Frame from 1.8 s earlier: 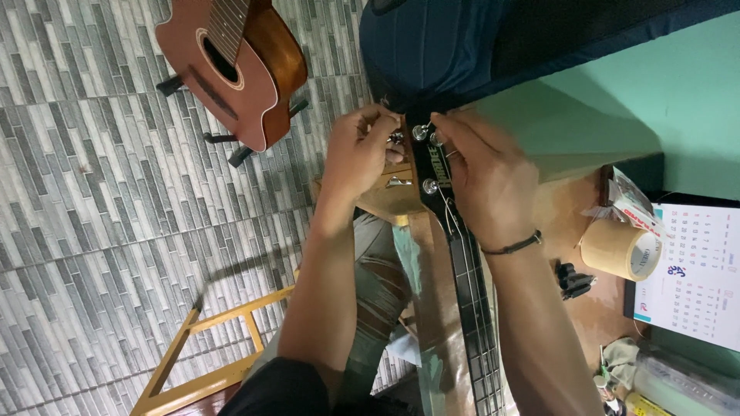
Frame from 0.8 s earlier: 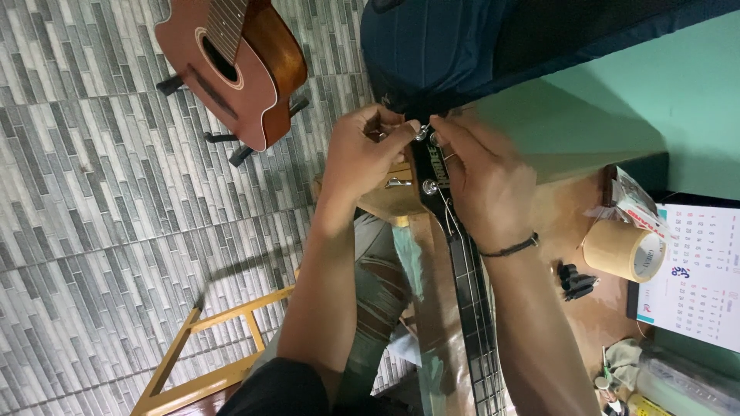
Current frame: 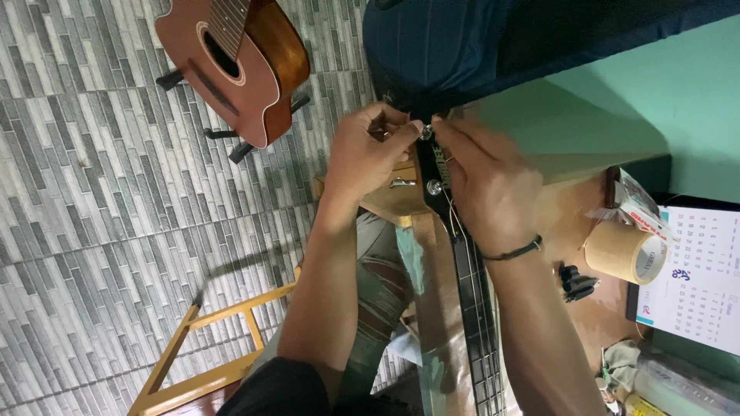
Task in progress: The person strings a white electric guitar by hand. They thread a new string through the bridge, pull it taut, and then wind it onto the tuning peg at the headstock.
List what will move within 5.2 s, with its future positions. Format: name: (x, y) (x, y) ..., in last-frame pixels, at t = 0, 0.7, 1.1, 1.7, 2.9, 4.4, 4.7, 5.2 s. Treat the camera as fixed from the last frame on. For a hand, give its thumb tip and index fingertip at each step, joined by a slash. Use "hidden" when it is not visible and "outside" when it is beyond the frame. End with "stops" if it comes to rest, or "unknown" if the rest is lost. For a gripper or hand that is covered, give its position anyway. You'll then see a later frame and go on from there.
guitar string: (450, 176) (444, 163) (451, 156) (449, 153) (452, 165) (464, 158) stops
left hand: (419, 127)/(413, 124) (409, 121)/(412, 124) (410, 121)/(412, 126) (403, 123)/(409, 129) (413, 103)/(404, 131) (423, 118)/(405, 131) stops
right hand: (445, 138)/(430, 118) (446, 144)/(427, 128) (433, 141)/(430, 122) (431, 139)/(418, 126) (453, 141)/(428, 123) (428, 124)/(442, 95) (430, 122)/(452, 101) (434, 122)/(462, 99)

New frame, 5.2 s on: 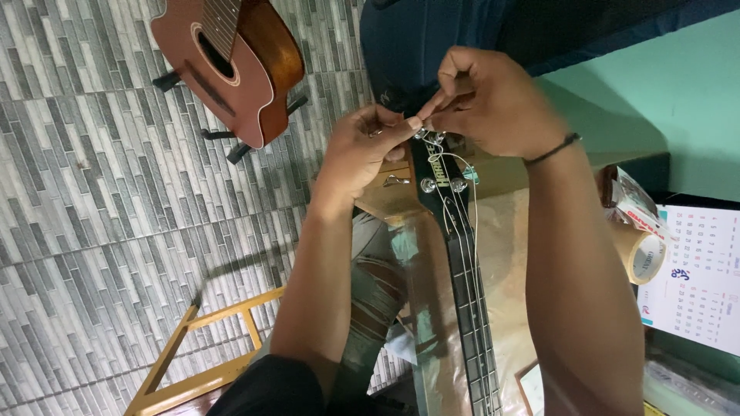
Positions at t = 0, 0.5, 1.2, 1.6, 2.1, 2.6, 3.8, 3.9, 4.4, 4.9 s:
guitar string: (456, 156) (456, 158) (445, 156) (445, 147) (435, 150) (445, 152) (435, 164) (435, 163) (439, 161) (441, 168)
left hand: (417, 122)/(401, 132) (416, 121)/(406, 126) (412, 117)/(396, 127) (409, 116)/(398, 129) (412, 115)/(399, 126) (411, 112)/(412, 105) (408, 134)/(403, 129) (409, 131)/(405, 126) (414, 127)/(410, 122) (411, 126)/(414, 118)
right hand: (426, 122)/(453, 99) (427, 118)/(434, 109) (421, 154)/(431, 145) (432, 160)/(440, 136) (448, 157)/(434, 139) (419, 151)/(421, 144) (410, 120)/(411, 123) (412, 118)/(411, 122) (421, 133)/(420, 100) (427, 116)/(426, 108)

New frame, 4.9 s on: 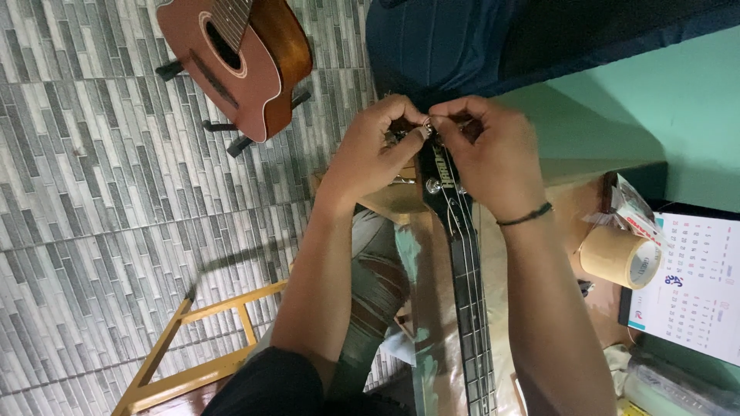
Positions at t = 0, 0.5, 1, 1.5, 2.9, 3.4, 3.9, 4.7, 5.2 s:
guitar with black neck and headstock: (466, 262) (469, 261) (478, 267) (480, 266) (484, 273) stops
guitar string: (451, 169) (453, 166) (466, 185) (473, 197) (473, 180) (472, 185) (470, 225) (480, 157) (475, 196)
left hand: (423, 125)/(426, 118) (427, 127)/(419, 131) (448, 137)/(442, 131) (450, 136)/(452, 127) (447, 134)/(456, 129) (445, 141)/(452, 126) (446, 140)/(454, 130) (450, 139)/(464, 129) (453, 146)/(461, 132)
right hand: (439, 116)/(438, 109) (437, 114)/(451, 95) (455, 118)/(468, 89) (455, 134)/(464, 116) (461, 151)/(463, 153) (463, 140)/(467, 149) (446, 154)/(450, 146) (467, 158)/(474, 140) (467, 153)/(462, 143)

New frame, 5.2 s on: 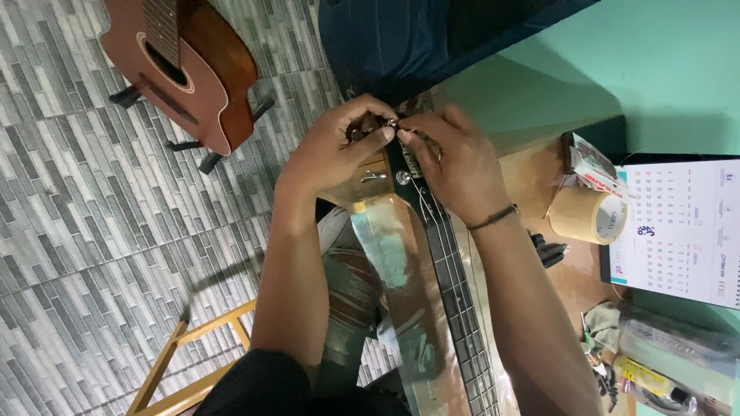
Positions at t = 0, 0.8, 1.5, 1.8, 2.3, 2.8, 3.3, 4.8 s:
guitar string: (423, 173) (430, 209) (418, 164) stops
left hand: (392, 126)/(398, 111) (388, 120)/(395, 117) (370, 119)/(391, 112) (396, 140)/(390, 116) (391, 124)/(392, 112) (386, 121)/(388, 110) (393, 121)/(390, 116) (395, 122)/(402, 102)
right hand: (409, 131)/(403, 123) (393, 121)/(400, 134) (381, 126)/(389, 118) (384, 119)/(389, 115) (382, 104)/(387, 105) (386, 105)/(395, 109) (397, 104)/(402, 109) (417, 136)/(422, 136)

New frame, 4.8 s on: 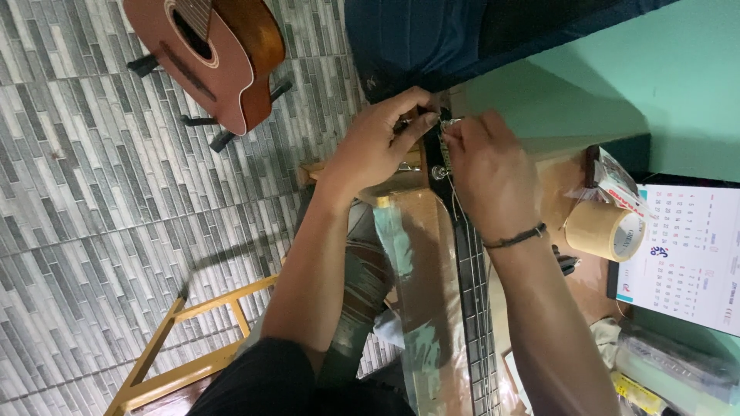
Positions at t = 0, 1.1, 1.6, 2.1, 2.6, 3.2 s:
guitar string: (450, 162) (454, 161) (457, 172) (460, 178) stops
left hand: (432, 118)/(440, 98) (439, 116)/(447, 105) (439, 122)/(440, 125) (441, 125)/(444, 126) (441, 124)/(439, 123) (436, 128)/(436, 116)
right hand: (449, 133)/(453, 134) (473, 147)/(469, 133) (459, 238)/(470, 216) (447, 266)/(472, 242) (451, 264)/(463, 244) (453, 274)/(462, 255)

